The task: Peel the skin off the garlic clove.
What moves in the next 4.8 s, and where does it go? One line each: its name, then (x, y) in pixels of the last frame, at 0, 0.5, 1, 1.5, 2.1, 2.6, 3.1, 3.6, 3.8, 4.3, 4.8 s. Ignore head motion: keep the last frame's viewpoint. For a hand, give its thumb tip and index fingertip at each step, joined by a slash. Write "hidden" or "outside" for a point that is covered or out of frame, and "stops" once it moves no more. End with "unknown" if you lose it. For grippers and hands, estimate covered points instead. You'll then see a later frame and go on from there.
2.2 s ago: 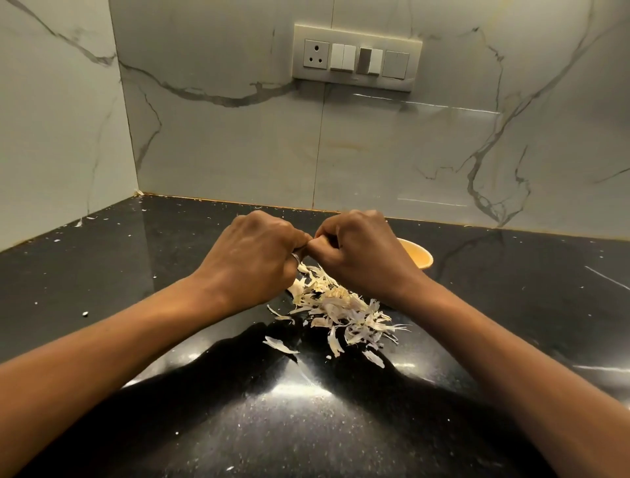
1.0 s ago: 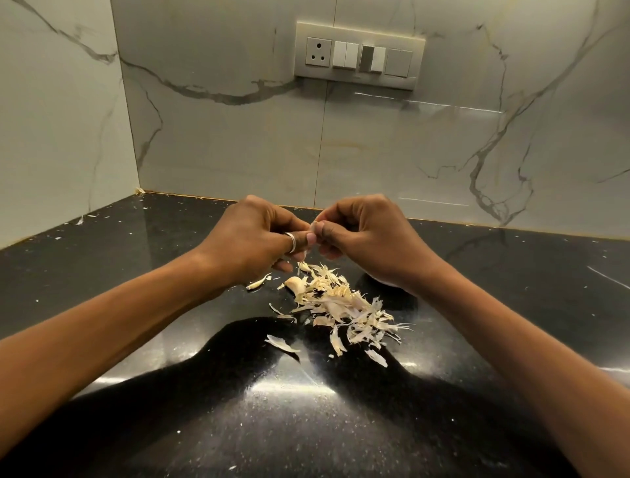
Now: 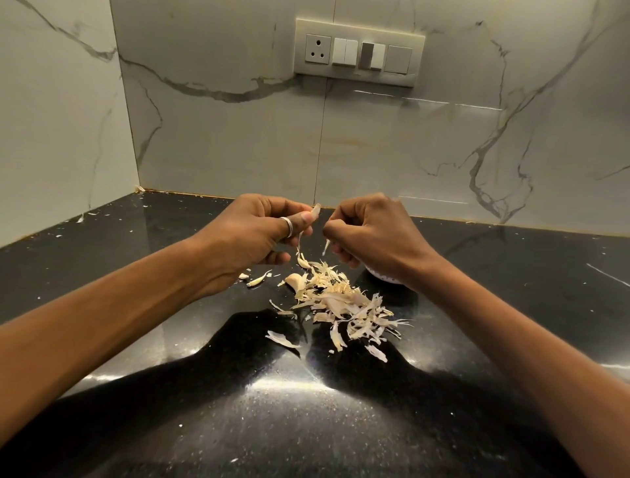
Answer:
small garlic clove: (315, 212) (318, 219) (319, 227) (322, 232) (321, 221) (325, 222) (315, 199) (312, 208) (312, 212) (319, 212) (322, 218)
left hand: (313, 215)/(318, 216) (316, 222)/(319, 221) (325, 229)/(323, 237) (327, 236)/(324, 246) (321, 226)/(320, 225) (321, 231)/(322, 222) (310, 210)/(320, 198) (310, 219)/(310, 210) (313, 214)/(310, 207) (317, 223)/(317, 209) (313, 227)/(323, 213)
right hand: (327, 223)/(334, 242) (325, 213)/(322, 221) (321, 223)/(320, 231) (325, 226)/(324, 239) (326, 222)/(326, 229) (322, 225)/(318, 237) (326, 226)/(324, 240) (330, 211)/(322, 214) (320, 210)/(318, 219) (328, 213)/(321, 213) (334, 218)/(327, 222)

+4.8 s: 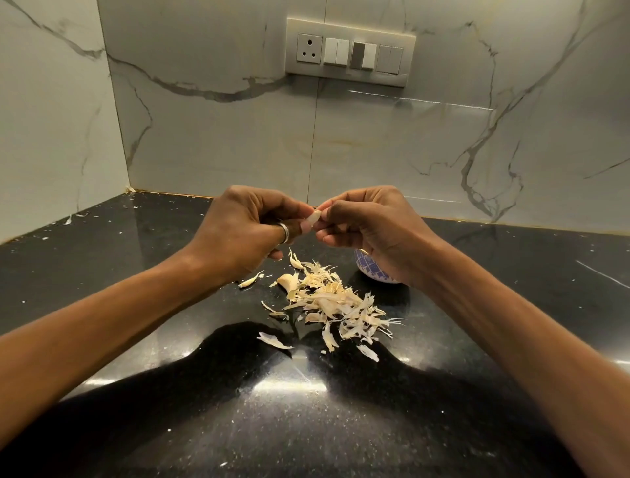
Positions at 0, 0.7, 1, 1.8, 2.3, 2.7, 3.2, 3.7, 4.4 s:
small garlic clove: (313, 218) (306, 196) (311, 205) (307, 217) (311, 216) (318, 205) (306, 233) (306, 232) (314, 229)
left hand: (304, 228)/(314, 213) (302, 209)/(304, 198) (305, 218)/(308, 206) (300, 221)/(303, 225) (306, 220)/(308, 229) (310, 214)/(321, 216) (303, 237)/(299, 239) (293, 225)/(295, 239) (283, 211)/(288, 222)
right hand: (325, 218)/(319, 222) (321, 218)/(318, 234) (324, 215)/(320, 219) (310, 210)/(309, 218) (314, 207)/(310, 218) (321, 197)/(318, 210) (305, 225)/(304, 234) (314, 228)/(303, 231) (319, 227)/(308, 228)

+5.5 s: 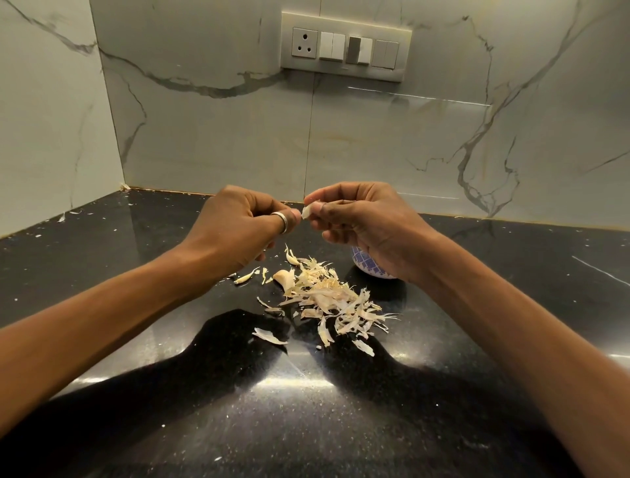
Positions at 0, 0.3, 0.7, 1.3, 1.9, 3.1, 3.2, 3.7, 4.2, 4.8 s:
small garlic clove: (306, 212) (304, 211) (302, 211) (302, 208) (301, 215) (294, 216) (296, 219) (306, 211) (306, 213) (302, 219)
right hand: (319, 212)/(310, 209) (315, 217)/(304, 209) (313, 215)/(307, 212) (314, 221)/(307, 209) (314, 228)/(305, 216) (300, 219)/(293, 226) (301, 217)/(293, 227) (311, 210)/(310, 211) (309, 208)/(306, 214) (302, 210)/(298, 218)

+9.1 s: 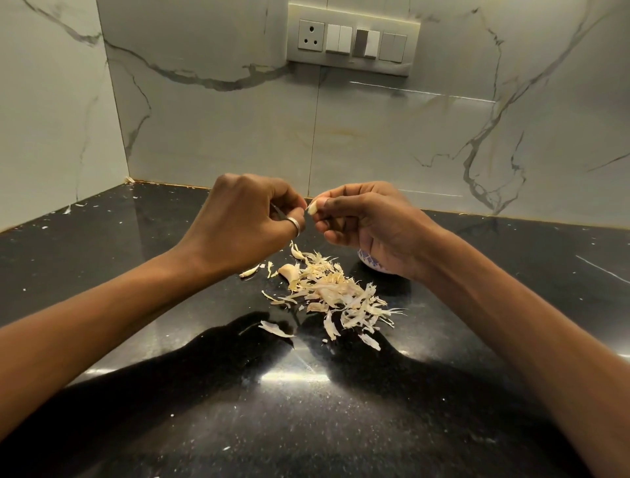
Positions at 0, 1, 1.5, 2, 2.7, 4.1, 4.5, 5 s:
small garlic clove: (312, 208) (308, 202) (309, 210) (311, 212) (304, 208) (308, 196) (306, 200) (304, 206)
left hand: (303, 209)/(303, 203) (300, 206)/(301, 206) (295, 197)/(296, 200) (310, 207)/(305, 208) (304, 210)/(302, 213) (298, 201)/(295, 208) (297, 198)/(303, 199) (293, 201)/(297, 212)
right hand: (321, 208)/(312, 210) (317, 202)/(308, 204) (316, 213)/(306, 216) (316, 209)/(311, 212) (311, 222)/(302, 218) (317, 209)/(312, 198) (313, 218)/(312, 204) (311, 222)/(306, 206)

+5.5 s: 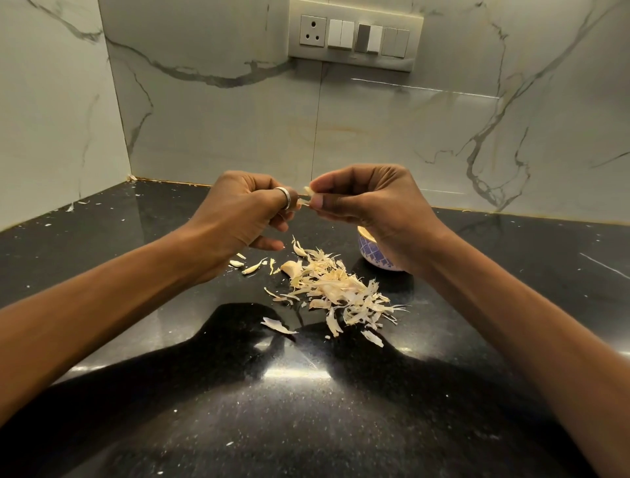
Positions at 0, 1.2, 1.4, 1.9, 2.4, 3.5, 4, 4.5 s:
small garlic clove: (309, 192) (304, 201) (303, 201) (318, 194) (339, 190) hidden hidden hidden
large unpeeled garlic clove: (291, 269) (291, 269) (291, 269) (291, 269) (291, 269) (291, 269) (296, 268) (293, 248)
left hand: (291, 194)/(297, 208) (297, 192)/(302, 204) (296, 192)/(302, 203) (298, 196)/(302, 208) (308, 220)/(304, 222) (306, 231)/(320, 227) (302, 273)/(312, 265) (300, 250)/(308, 245)
right hand: (319, 208)/(316, 193) (311, 215)/(305, 197) (312, 211)/(306, 201) (322, 199)/(320, 196) (343, 193)/(339, 192) (375, 223)/(372, 224) (378, 191)/(364, 204) (357, 199)/(338, 205)

